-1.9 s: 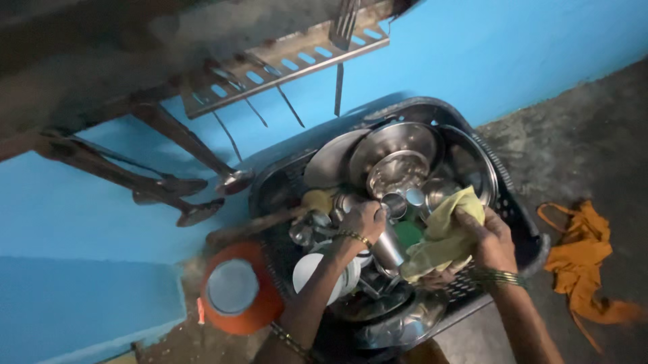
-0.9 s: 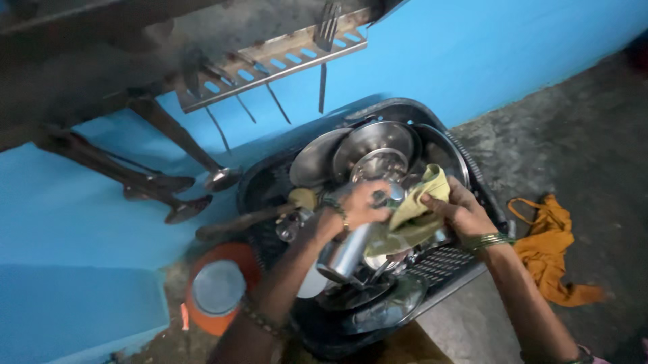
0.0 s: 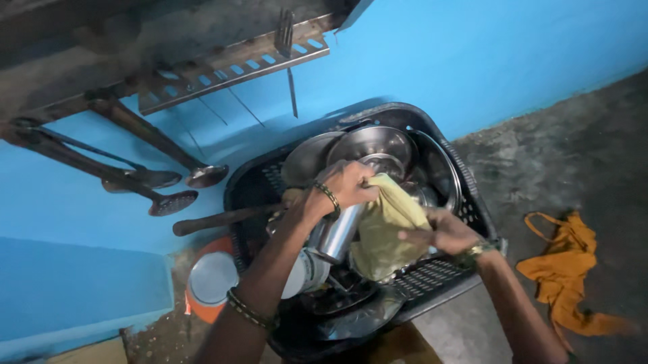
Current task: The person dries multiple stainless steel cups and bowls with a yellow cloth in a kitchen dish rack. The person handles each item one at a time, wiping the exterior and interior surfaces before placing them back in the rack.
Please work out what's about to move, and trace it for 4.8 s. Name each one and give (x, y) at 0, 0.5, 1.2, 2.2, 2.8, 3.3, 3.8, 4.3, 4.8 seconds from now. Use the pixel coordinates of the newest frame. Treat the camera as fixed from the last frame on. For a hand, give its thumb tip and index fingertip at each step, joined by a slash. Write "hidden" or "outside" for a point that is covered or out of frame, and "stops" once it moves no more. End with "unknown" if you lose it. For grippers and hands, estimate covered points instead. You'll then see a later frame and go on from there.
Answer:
yellow cloth: (388, 227) (393, 221) (361, 218) (369, 228) (387, 210) (391, 202) (385, 215) (367, 214) (376, 203)
tall steel tumbler: (338, 227) (359, 239) (359, 207) (357, 189) (358, 197) (362, 196) (362, 215) (351, 207) (359, 200)
left hand: (377, 189)/(369, 182) (345, 222)/(341, 204) (354, 184)/(353, 180) (356, 165)/(351, 159) (351, 175)/(348, 192) (338, 171)/(347, 190) (354, 174)/(351, 193) (357, 182)/(362, 181) (363, 180)/(366, 181)
right hand: (402, 237)/(399, 218) (359, 253)/(361, 219) (348, 244)/(364, 186) (371, 177)/(354, 182) (390, 168)/(385, 174) (392, 174)/(391, 177) (402, 173)/(391, 176) (353, 233)/(359, 218) (348, 223)/(347, 198)

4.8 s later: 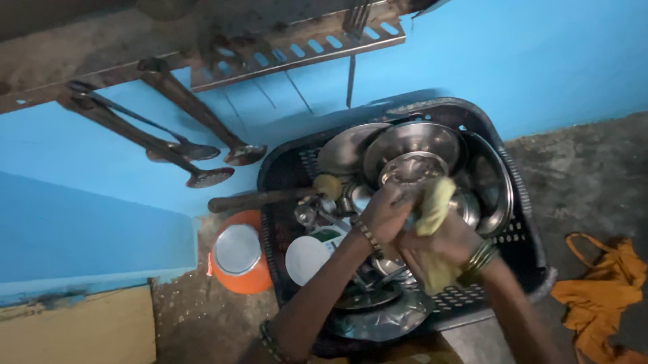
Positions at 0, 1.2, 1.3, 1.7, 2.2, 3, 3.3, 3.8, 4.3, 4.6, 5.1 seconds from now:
yellow cloth: (435, 227) (450, 222) (458, 224) (415, 230) (432, 223) (431, 228) (419, 270) (399, 278) (366, 315) (388, 299) (390, 295)
tall steel tumbler: (413, 218) (389, 196) (383, 197) (402, 211) (413, 211) (417, 215) (424, 231) (424, 232) (409, 246) (404, 251) (404, 242)
left hand: (423, 198)/(424, 197) (401, 224)/(378, 170) (393, 225)/(377, 167) (411, 252)/(429, 196) (423, 246)/(439, 184) (423, 250)/(438, 191) (408, 261)/(447, 217) (430, 202)/(426, 193) (413, 205)/(416, 213) (411, 220)/(410, 218) (418, 213)/(416, 214)
right hand: (400, 246)/(400, 214) (427, 223)/(447, 201) (453, 203)/(459, 212) (430, 262)/(404, 240) (437, 222)/(454, 206) (430, 230)/(452, 221) (422, 252)/(414, 253) (418, 245)/(411, 238) (399, 253)/(396, 241) (385, 284)/(387, 265) (398, 266)/(400, 249)

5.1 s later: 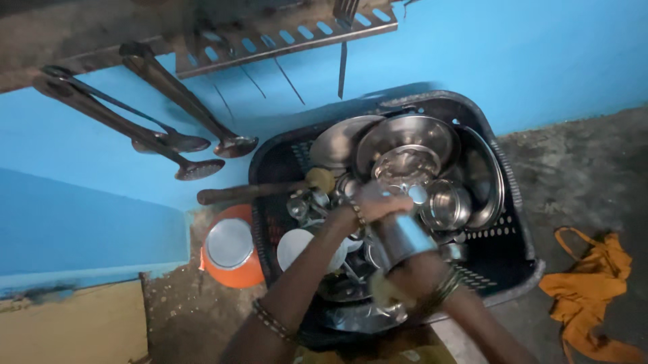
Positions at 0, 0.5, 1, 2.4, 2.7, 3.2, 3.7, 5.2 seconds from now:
yellow cloth: (385, 289) (381, 281) (364, 279) (387, 267) (350, 292) (364, 290) (373, 281) (375, 287)
tall steel tumbler: (399, 236) (405, 228) (401, 229) (389, 216) (384, 240) (393, 237) (398, 238) (398, 232)
left hand: (413, 206)/(411, 207) (416, 194)/(413, 188) (415, 198)/(402, 193) (372, 187)/(381, 188) (399, 213)/(384, 209) (405, 212)/(398, 213) (406, 204)/(401, 210) (398, 206)/(400, 203)
right hand: (393, 260)/(395, 243) (396, 257)/(398, 239) (390, 265)/(393, 250) (382, 238)/(381, 230) (369, 271)/(367, 248) (376, 267)/(375, 246) (385, 259)/(384, 240) (393, 250)/(392, 241)

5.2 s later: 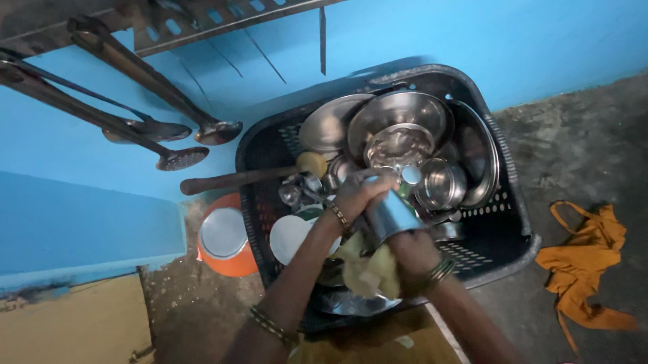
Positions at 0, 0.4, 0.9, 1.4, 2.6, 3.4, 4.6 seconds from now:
yellow cloth: (369, 269) (388, 275) (391, 283) (377, 293) (376, 299) (376, 283) (408, 192)
tall steel tumbler: (390, 213) (395, 207) (392, 210) (387, 210) (383, 223) (395, 218) (371, 196)
left hand: (388, 186)/(391, 182) (384, 180)/(386, 179) (387, 171)/(384, 175) (371, 166)/(379, 174) (384, 184)/(394, 192) (391, 184)/(392, 176) (344, 162)/(351, 170)
right hand: (386, 231)/(384, 222) (383, 245)/(382, 222) (381, 244)/(374, 214) (377, 267)/(372, 235) (377, 263)/(367, 238) (378, 270)/(365, 221) (411, 225)/(394, 205)

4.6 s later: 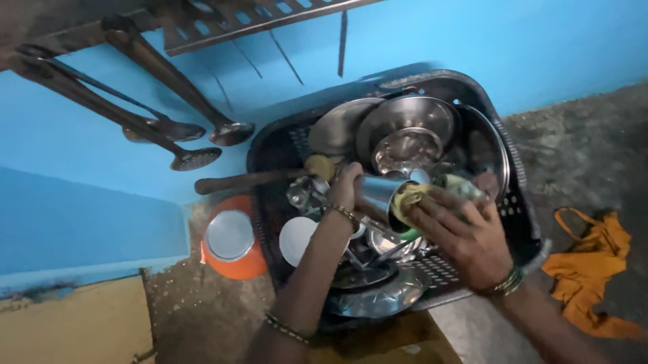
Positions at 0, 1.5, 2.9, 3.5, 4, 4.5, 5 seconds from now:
yellow cloth: (425, 197) (411, 288) (437, 253) (435, 251) (438, 236) (432, 238) (432, 239)
tall steel tumbler: (383, 200) (396, 214) (451, 207) (448, 214) (438, 189) stops
left hand: (356, 166)/(362, 174) (379, 176)/(378, 193) (426, 225)/(428, 217) (420, 232)/(416, 225) (425, 223)/(418, 217) (416, 201)/(434, 177) (412, 205)/(417, 184)
right hand: (428, 230)/(412, 210) (382, 249)/(379, 231) (433, 233)/(436, 220) (429, 240)/(439, 231) (428, 233)/(447, 223) (425, 235)/(443, 217) (425, 237)/(444, 211)

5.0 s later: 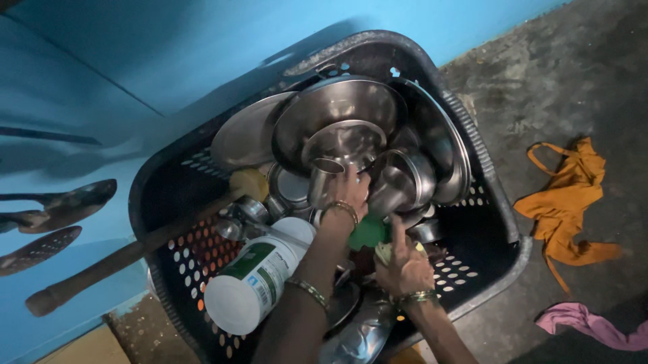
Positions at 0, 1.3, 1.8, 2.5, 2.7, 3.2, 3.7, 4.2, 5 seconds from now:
yellow cloth: (389, 254) (374, 285) (355, 339) (353, 331) (300, 345) (319, 337) (339, 344) (331, 318) (301, 328)
flat-bottomed steel tumbler: (357, 182) (320, 254) (355, 277) (360, 244) (328, 269) (325, 294) (348, 303) (359, 263) (337, 252)
small steel cup: (325, 181) (315, 211) stops
left hand: (363, 204)/(363, 179) (281, 236)/(304, 228) (343, 239)/(352, 237) (337, 201)/(358, 206) (311, 233)/(324, 225) (316, 252)/(330, 247) (349, 257)/(367, 259) (345, 216)/(363, 227) (309, 210)/(318, 223)
right hand: (380, 252)/(398, 214) (374, 280)/(398, 270) (318, 345)/(332, 298) (329, 317)/(328, 269) outside/(319, 320) (342, 295)/(336, 282) (349, 304)/(347, 279) (352, 302)/(336, 270) (324, 325)/(303, 288)

